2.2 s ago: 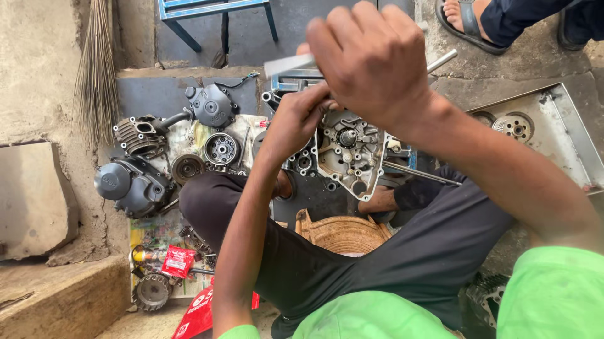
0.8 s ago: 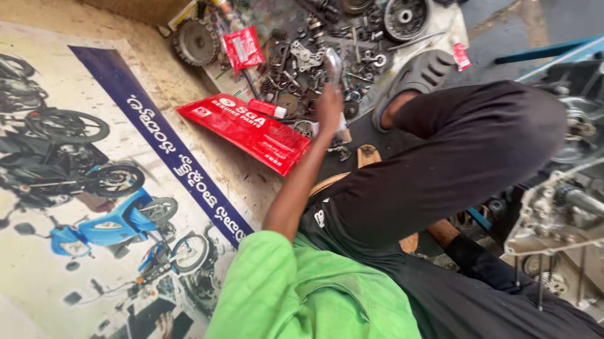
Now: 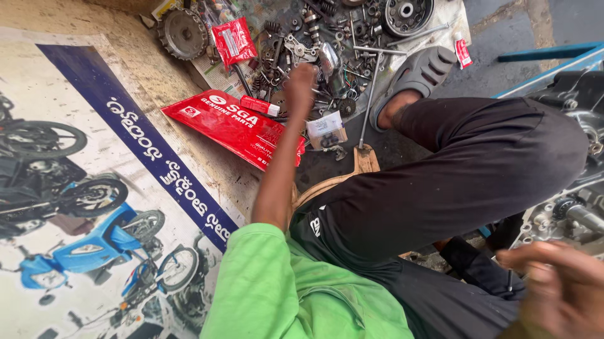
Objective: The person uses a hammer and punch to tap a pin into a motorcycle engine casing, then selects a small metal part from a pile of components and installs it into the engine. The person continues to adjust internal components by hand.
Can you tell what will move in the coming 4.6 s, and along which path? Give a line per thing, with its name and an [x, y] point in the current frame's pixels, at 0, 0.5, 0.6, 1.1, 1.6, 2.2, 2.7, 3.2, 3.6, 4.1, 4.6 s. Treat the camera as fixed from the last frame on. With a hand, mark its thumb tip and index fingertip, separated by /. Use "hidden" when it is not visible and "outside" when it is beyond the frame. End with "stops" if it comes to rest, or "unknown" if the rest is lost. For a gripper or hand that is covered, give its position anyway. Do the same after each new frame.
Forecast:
large red SGA parts bag: [234, 127] [234, 127] [234, 127] [234, 127] [234, 127] [234, 127] [234, 127] [234, 127] [220, 116] [219, 117] [232, 116]
left hand: [311, 61]/[311, 63] [269, 36]/[257, 29] [263, 37]/[249, 30] [302, 27]/[298, 13] [252, 61]/[248, 41] [266, 61]/[253, 49] [291, 26]/[285, 18] [296, 51]/[286, 38] [279, 102]/[275, 99] [270, 92]/[257, 78] [297, 66]/[290, 68]
right hand: [528, 253]/[534, 236] [355, 144]/[356, 125] [316, 98]/[326, 82] [292, 36]/[271, 15] outside [310, 1]/outside outside/[299, 2] outside outside outside outside

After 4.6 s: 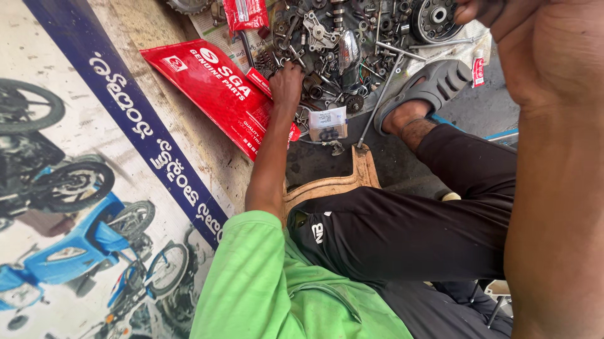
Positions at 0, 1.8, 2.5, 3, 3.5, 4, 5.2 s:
chrome and clear indicator lamp: [348, 55] [348, 55] [352, 57] [237, 29] [243, 48] stops
right hand: outside/[486, 8] outside outside outside outside outside outside

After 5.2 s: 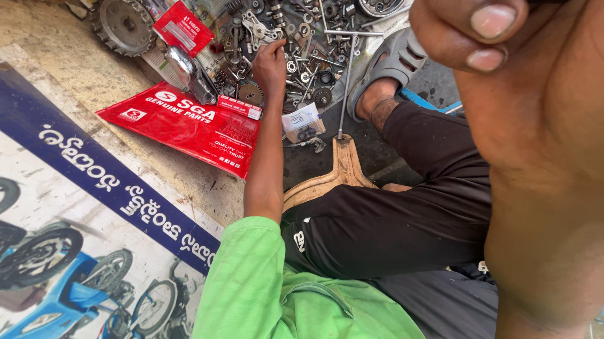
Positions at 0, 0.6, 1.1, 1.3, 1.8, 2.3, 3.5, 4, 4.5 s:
silver metal plate with holes: [261, 30] [261, 30] [261, 30] [261, 30] [262, 33] [243, 7] stops
left hand: [281, 36]/[281, 26] [276, 64]/[263, 58] [284, 62]/[273, 56] [285, 64]/[278, 57] [269, 47]/[272, 38] [251, 34]/[251, 18] [260, 22]/[250, 25] [275, 23]/[263, 19] [271, 24]/[270, 21]
right hand: [518, 48]/[538, 71] [520, 37]/[536, 62] [524, 39]/[532, 66] [528, 35]/[535, 65] [542, 18]/[542, 51] [552, 7]/[547, 42] [541, 8]/[524, 45] [542, 4]/[519, 43] [546, 1]/[519, 41]

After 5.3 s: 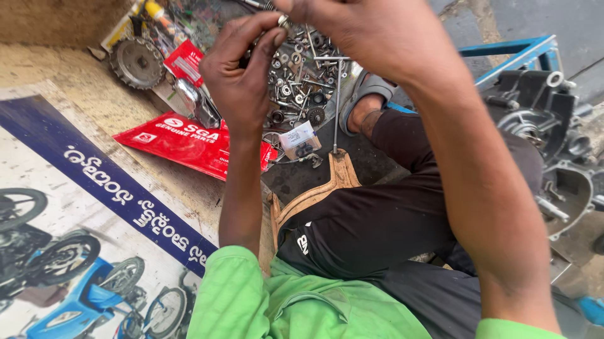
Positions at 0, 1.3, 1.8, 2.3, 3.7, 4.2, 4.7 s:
small metal part with brass-coloured bolt: [283, 20] outside outside hidden outside [320, 21] outside
left hand: [279, 34]/[272, 18] [203, 6]/outside [273, 38]/outside [305, 29]/[298, 24] [324, 22]/[331, 25] [299, 33]/[314, 16] [296, 71]/[289, 71]

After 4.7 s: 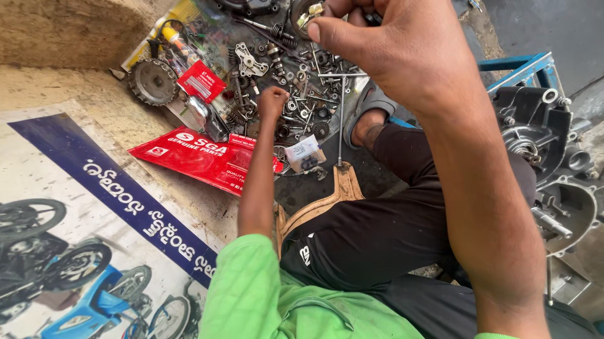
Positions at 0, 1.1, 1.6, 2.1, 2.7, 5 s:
small metal part with brass-coloured bolt: [310, 15] [306, 23] [309, 12] [301, 25] [301, 26] [285, 47]
left hand: [295, 85]/[289, 85] [261, 74]/[270, 74] [294, 80]/[285, 79] [281, 92]/[287, 85] [277, 84]/[272, 80] [248, 113]/[243, 91]
right hand: [313, 30]/[330, 26] [317, 26]/[345, 33] [309, 23]/[324, 18] [309, 26]/[340, 36] [317, 27]/[348, 39] [290, 55]/[305, 53]

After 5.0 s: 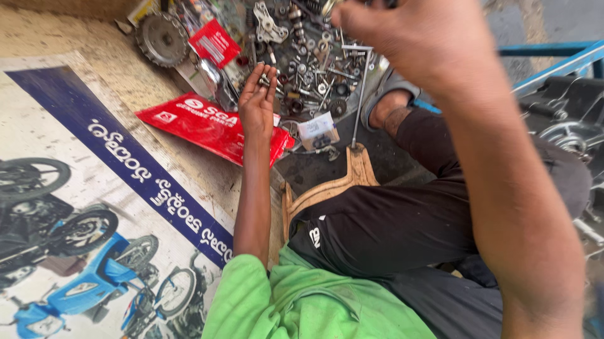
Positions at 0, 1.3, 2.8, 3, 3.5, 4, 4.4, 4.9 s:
small metal part with brass-coloured bolt: [330, 7] [307, 52] hidden hidden hidden [431, 325] [488, 309] [585, 281]
handful of small steel bolts: [264, 79] [290, 69] hidden hidden hidden hidden hidden hidden
left hand: [267, 83]/[263, 58] [256, 51]/[302, 20] [290, 53]/[291, 62] [269, 45]/[285, 49] [292, 85]/[300, 97] outside outside [591, 285]/[581, 263]
right hand: [334, 17]/[352, 16] [310, 48]/[305, 33] outside outside [541, 320]/[516, 307] [436, 330]/[424, 315] [490, 333]/[482, 324] [586, 281]/[581, 283]

